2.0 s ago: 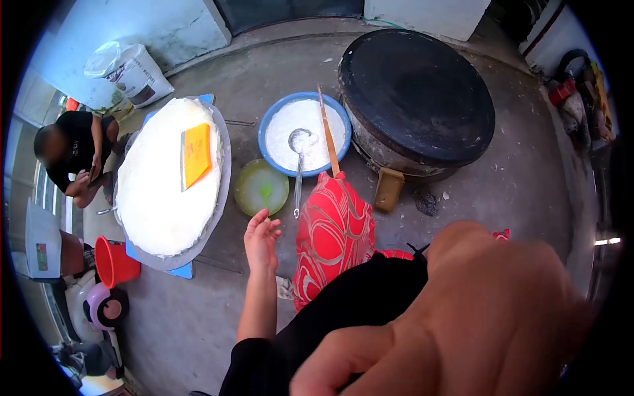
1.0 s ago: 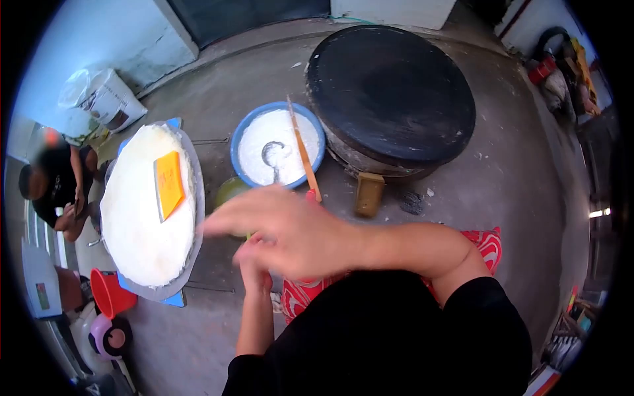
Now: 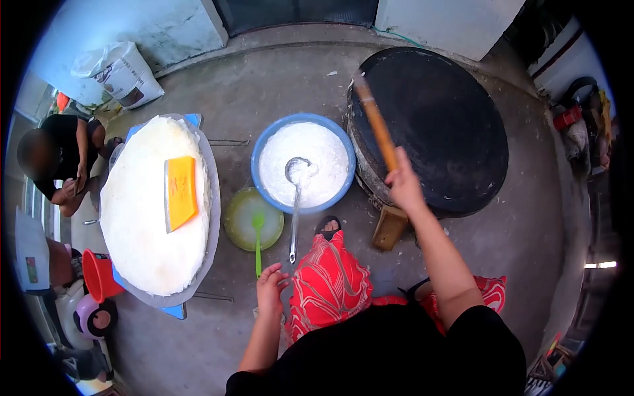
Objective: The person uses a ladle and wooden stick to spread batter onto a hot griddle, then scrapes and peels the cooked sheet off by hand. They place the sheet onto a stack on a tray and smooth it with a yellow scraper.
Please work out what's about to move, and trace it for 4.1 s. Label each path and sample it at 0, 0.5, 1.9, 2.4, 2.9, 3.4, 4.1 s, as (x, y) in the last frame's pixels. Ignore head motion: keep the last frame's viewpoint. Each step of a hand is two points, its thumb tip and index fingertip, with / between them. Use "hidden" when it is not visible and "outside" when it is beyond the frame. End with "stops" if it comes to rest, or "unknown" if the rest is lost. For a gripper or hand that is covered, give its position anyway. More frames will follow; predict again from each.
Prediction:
long wooden spreading stick: (380, 132) (350, 149) (273, 219) (275, 225) (274, 217) (346, 191) (398, 184)
green plastic spoon: (259, 244) (259, 244) (252, 235) (271, 233) (255, 235) (265, 258) (265, 258)
left hand: (280, 274)/(279, 265) (275, 264)/(273, 255) (259, 254)/(261, 255) (272, 262)/(276, 262) (263, 255)/(260, 255) (291, 213)/(308, 217) (287, 218)/(284, 222)
right hand: (395, 173)/(400, 149) (385, 183)/(383, 164) (305, 218)/(294, 215) (303, 225)/(294, 221) (322, 219)/(315, 211) (409, 233)/(400, 217) (443, 244)/(438, 226)

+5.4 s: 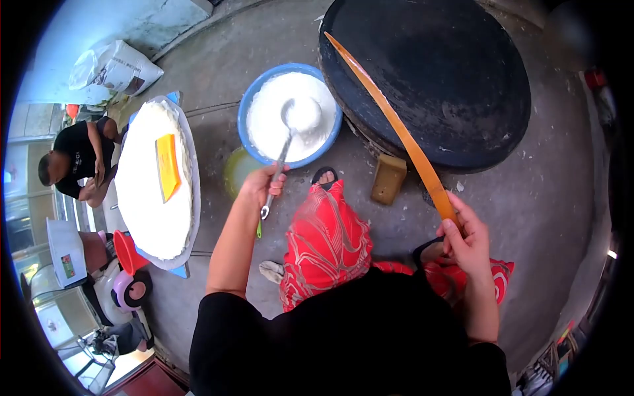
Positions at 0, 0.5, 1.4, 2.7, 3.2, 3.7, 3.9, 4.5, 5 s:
long wooden spreading stick: (404, 136) (397, 131) (390, 134) (371, 127) (391, 120) (429, 111) (441, 100) (401, 66) (416, 60)
metal ladle: (284, 153) (279, 153) (280, 143) (277, 145) (247, 166) (250, 85) (295, 54) (337, 61) (332, 31)
left hand: (276, 164)/(286, 170) (271, 170)/(268, 172) (272, 162)/(269, 165) (273, 162)/(285, 163) (244, 189)/(258, 189) (240, 109)/(268, 107) (289, 70)/(308, 69) (348, 79)/(352, 75) (333, 40)/(343, 42)
right hand: (448, 223)/(449, 193) (445, 221)/(446, 192) (437, 223)/(440, 193) (434, 216)/(435, 200) (445, 222)/(444, 210) (479, 206)/(484, 177) (487, 186)/(492, 155) (445, 120)/(439, 93) (470, 129)/(464, 101)

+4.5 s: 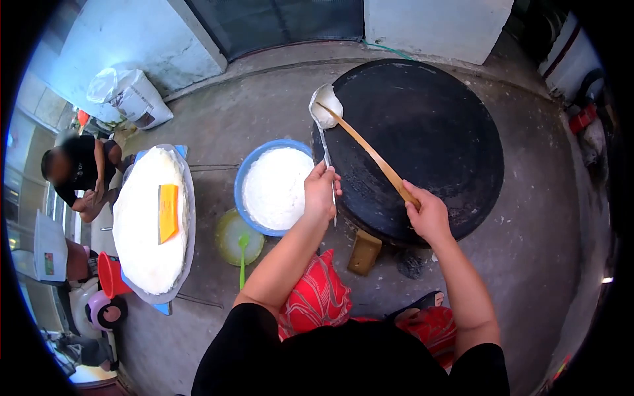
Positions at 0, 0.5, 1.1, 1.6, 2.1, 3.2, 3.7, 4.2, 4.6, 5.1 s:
long wooden spreading stick: (377, 158) (390, 154) (362, 150) (393, 124) (356, 136) (420, 107) (426, 118) (434, 112) (455, 119) (477, 131)
metal ladle: (326, 151) (325, 123) (295, 118) (271, 215) (272, 219) (272, 220) (270, 222) (272, 220) (270, 219) (266, 221)
left hand: (333, 168)/(337, 163) (325, 131)/(333, 132) (288, 137)/(310, 126) (267, 228)/(280, 221) (269, 230)/(281, 224) (268, 231)/(279, 226) (269, 231)/(279, 226) (268, 232)/(279, 228) (264, 233)/(276, 229) (262, 232)/(272, 228)
right hand: (411, 204)/(408, 181) (432, 211)/(427, 189) (399, 187)/(393, 167) (416, 159)/(412, 143) (386, 170)/(383, 150) (433, 149)/(435, 128) (430, 158)/(438, 139) (436, 141)/(444, 124) (454, 161)/(464, 141) (472, 175)/(483, 158)

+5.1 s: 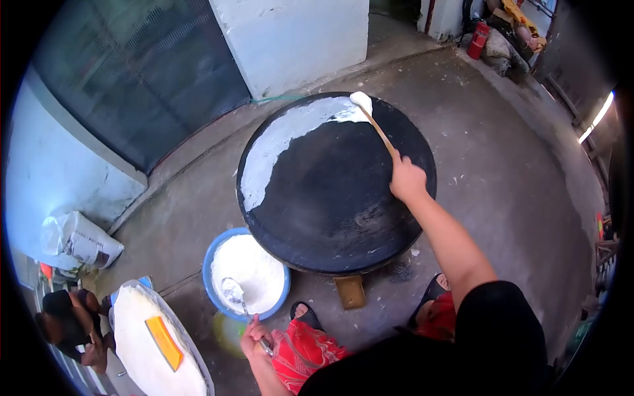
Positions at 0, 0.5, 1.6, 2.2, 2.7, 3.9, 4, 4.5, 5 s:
long wooden spreading stick: (381, 134) (408, 133) (359, 163) (344, 176) (354, 182) (340, 270) (349, 261) (275, 253) (298, 282)
metal ladle: (247, 313) (226, 323) (242, 317) (239, 318) (238, 321) (233, 333) (232, 334) (230, 335) (228, 338)
left hand: (250, 323)/(255, 316) (229, 336)/(236, 325) (246, 331)/(257, 321) (243, 333)/(253, 323) (243, 335)/(254, 325) (238, 345)/(248, 336) (236, 346)/(246, 337) (234, 348)/(245, 340) (232, 350)/(242, 343)
right hand: (398, 175)/(400, 153) (420, 147)/(416, 138) (378, 174)/(372, 169) (363, 184)/(358, 178) (377, 199)/(370, 193) (372, 305)/(366, 286) (369, 298)/(370, 281) (288, 282)/(283, 256) (302, 307)/(305, 279)

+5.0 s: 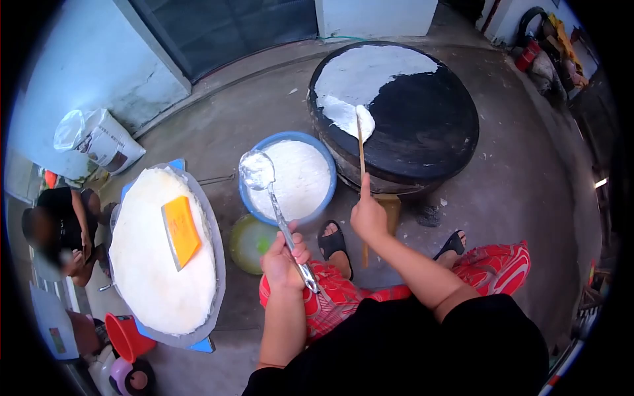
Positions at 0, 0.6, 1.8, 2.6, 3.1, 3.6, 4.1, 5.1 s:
long wooden spreading stick: (363, 173) (371, 168) (439, 188) (477, 156) (473, 133) (473, 131) (480, 111) (450, 103)
metal ladle: (278, 216) (284, 216) (302, 209) (321, 202) (328, 189) (337, 178) (336, 171) (333, 181)
left hand: (278, 232)/(294, 223) (282, 231)/(299, 222) (298, 223)/(315, 215) (316, 212)/(331, 204) (325, 200)/(338, 193) (333, 188)/(345, 182) (333, 183)/(346, 177) (329, 195)/(343, 188)
right hand: (358, 202)/(370, 171) (366, 201)/(378, 171) (439, 206)/(444, 187) (484, 182)/(484, 166) (486, 159)/(484, 144) (492, 141)/(486, 127) (496, 127)/(488, 117) (457, 111)/(453, 107)

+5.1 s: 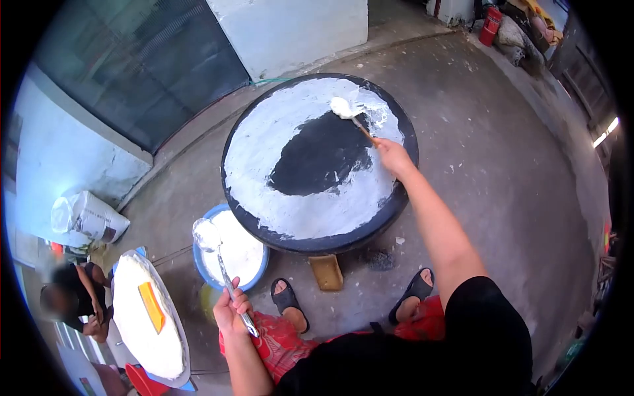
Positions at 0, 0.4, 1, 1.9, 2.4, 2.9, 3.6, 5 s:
long wooden spreading stick: (371, 138) (361, 153) (348, 161) (344, 193) (322, 207) (337, 197) (375, 170) (408, 174)
metal ladle: (225, 275) (222, 280) (218, 282) (218, 287) (217, 289) (219, 288) (222, 286) (228, 284)
right hand: (381, 147)/(377, 141) (376, 168)/(371, 162) (367, 172)/(365, 165) (352, 198)/(346, 192) (346, 232)/(337, 214) (357, 232)/(352, 212) (393, 202)/(390, 183) (420, 194)/(416, 186)

